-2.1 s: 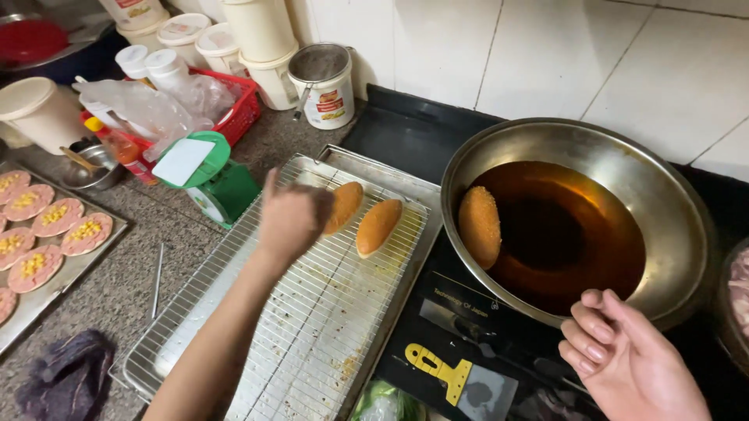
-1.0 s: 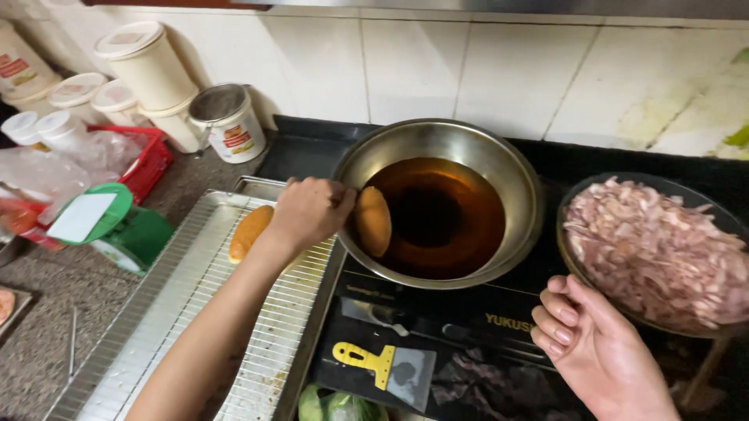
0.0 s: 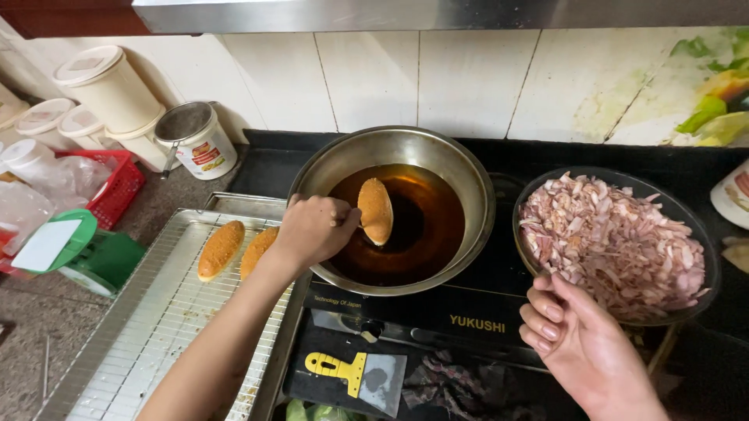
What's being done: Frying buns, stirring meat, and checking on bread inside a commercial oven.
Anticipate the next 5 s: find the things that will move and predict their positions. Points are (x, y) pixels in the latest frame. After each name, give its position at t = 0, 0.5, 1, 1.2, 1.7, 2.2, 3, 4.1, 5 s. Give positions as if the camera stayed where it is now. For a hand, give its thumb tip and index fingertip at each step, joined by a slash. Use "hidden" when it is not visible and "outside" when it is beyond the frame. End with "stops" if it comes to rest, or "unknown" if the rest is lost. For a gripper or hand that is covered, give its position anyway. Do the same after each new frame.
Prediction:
golden oval fried bun: (374, 210) (399, 195) (407, 180) (407, 175) (401, 170) (400, 166) (419, 146) (394, 135) (354, 158)
light wooden chopsticks: (348, 221) (382, 188) (380, 171) (397, 175) (399, 198) (394, 188) (393, 185) (365, 204) (335, 225)
left hand: (356, 211)/(341, 228) (385, 180)/(383, 188) (392, 171)/(386, 181) (407, 195)/(393, 196) (405, 215)/(392, 203) (388, 195)/(385, 188) (392, 186)/(399, 179) (378, 205)/(380, 177) (335, 229)/(350, 203)
right hand: (558, 280)/(542, 286) (580, 289)/(561, 291) (587, 294)/(566, 295) (589, 293)/(566, 296) (610, 303)/(585, 305) (608, 305)/(585, 305) (598, 302)/(578, 302) (562, 291)/(545, 296) (536, 291)/(521, 299)

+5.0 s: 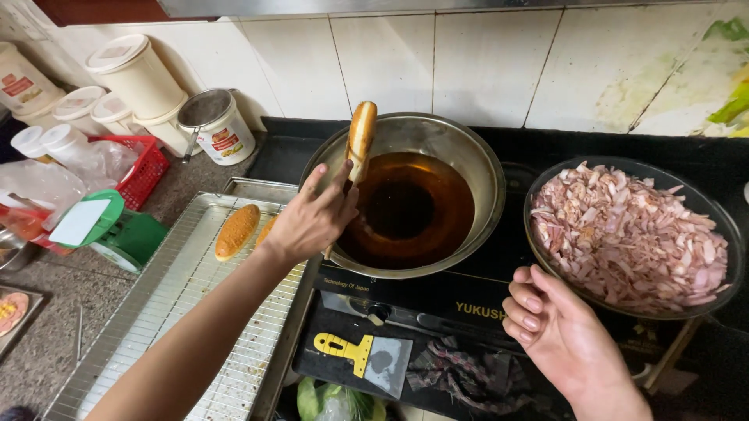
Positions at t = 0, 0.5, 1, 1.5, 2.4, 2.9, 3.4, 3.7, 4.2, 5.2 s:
golden oval fried bun: (360, 140) (354, 139) (347, 138) (344, 138) (341, 134) (239, 135) (189, 219) (201, 226) (204, 218) (210, 226)
light wooden chopsticks: (341, 205) (335, 203) (329, 201) (325, 202) (322, 201) (235, 205) (187, 246) (211, 238) (188, 250) (131, 278)
left hand: (340, 209)/(355, 183) (338, 209)/(347, 182) (334, 209)/(342, 181) (336, 210)/(336, 181) (334, 206)/(334, 181) (237, 212)/(239, 184) (185, 258)/(181, 251) (206, 241)/(209, 238) (183, 227)/(171, 233) (127, 269)/(140, 281)
right hand: (536, 273)/(520, 281) (530, 270)/(515, 279) (523, 269)/(509, 278) (521, 269)/(507, 278) (516, 267)/(503, 276) (469, 260)/(454, 267) (393, 260)/(375, 270) (395, 261)/(376, 268) (368, 253)/(353, 264) (354, 278)/(338, 291)

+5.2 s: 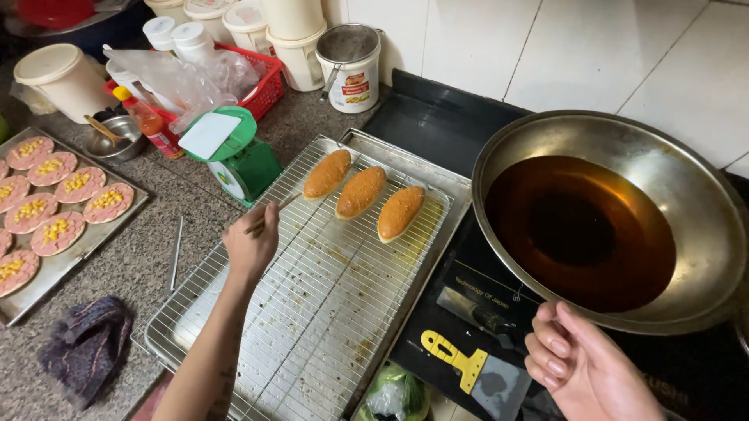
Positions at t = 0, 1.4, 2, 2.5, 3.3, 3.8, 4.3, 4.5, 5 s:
light wooden chopsticks: (272, 214) (474, 300) (476, 308) stops
left hand: (273, 204)/(278, 219) (461, 323)/(469, 278) outside outside outside outside outside outside outside
right hand: (565, 309)/(542, 319) outside outside outside outside outside outside outside outside

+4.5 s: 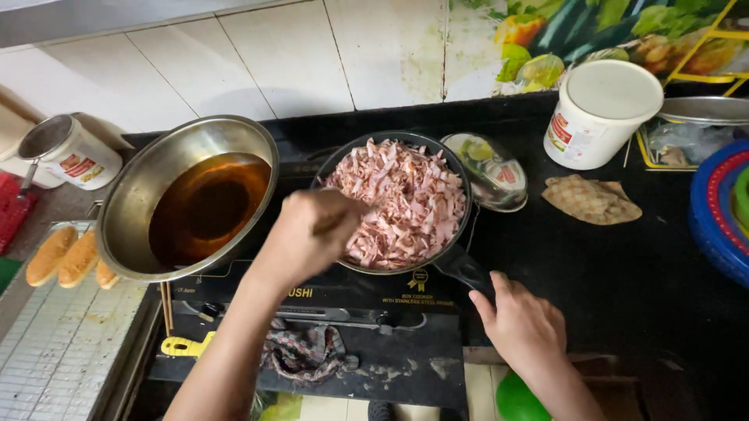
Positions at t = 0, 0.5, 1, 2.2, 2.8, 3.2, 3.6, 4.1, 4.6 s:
dark wooden chopsticks: (345, 216) (352, 225) (366, 212) (315, 163) (352, 223) (361, 225) (354, 224) (327, 237) (362, 238)
left hand: (360, 211)/(369, 223) (346, 234)/(355, 243) (361, 220)/(368, 229) (317, 163)/(318, 168) (353, 236)/(352, 247) (365, 233)/(363, 243) (352, 231)/(346, 255) (342, 241)/(356, 240) (363, 242)/(364, 256)

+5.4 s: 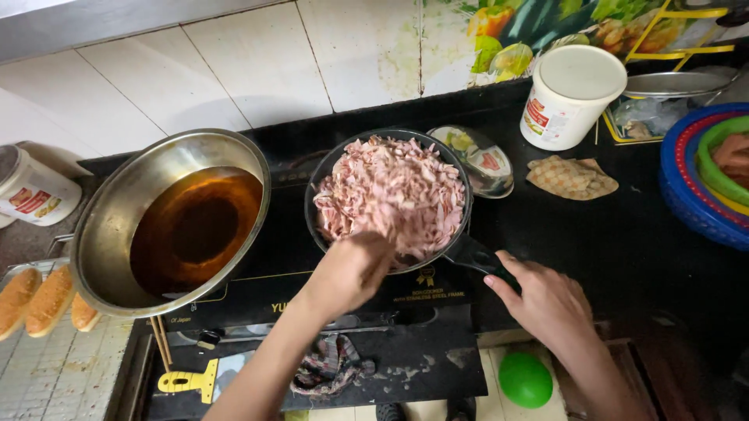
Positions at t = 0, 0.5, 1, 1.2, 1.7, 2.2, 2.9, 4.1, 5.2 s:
dark wooden chopsticks: (379, 248) (357, 184) (396, 256) (370, 215) (413, 250) (409, 246) (391, 198) (343, 152) (377, 233)
left hand: (385, 258)/(390, 260) (363, 182)/(365, 194) (398, 267)/(405, 271) (371, 223)/(364, 239) (426, 247)/(429, 265) (414, 250)/(410, 259) (398, 199)/(395, 216) (348, 151)/(352, 160) (372, 238)/(380, 254)

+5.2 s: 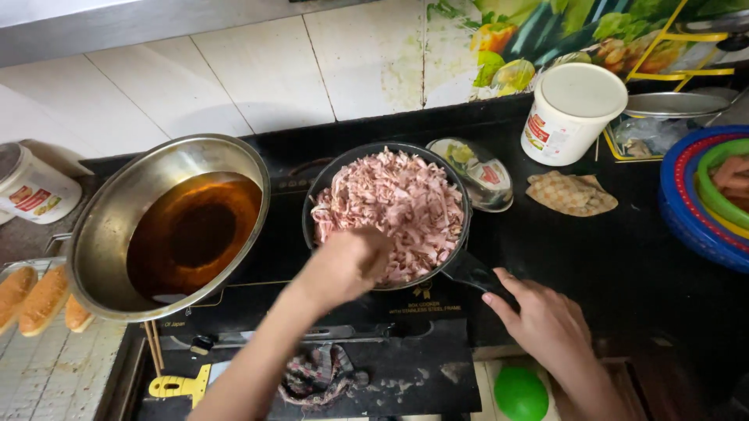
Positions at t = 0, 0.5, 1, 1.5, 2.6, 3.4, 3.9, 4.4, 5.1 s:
dark wooden chopsticks: (374, 246) (358, 229) (350, 230) (308, 218) (312, 236) (342, 269) (374, 252) (290, 208) (338, 283)
left hand: (369, 251)/(377, 267) (371, 228)/(367, 245) (358, 230)/(349, 249) (325, 210)/(327, 223) (316, 233)/(323, 233) (344, 277)/(351, 287) (378, 254)/(376, 272) (292, 196)/(302, 201) (340, 296)/(360, 295)

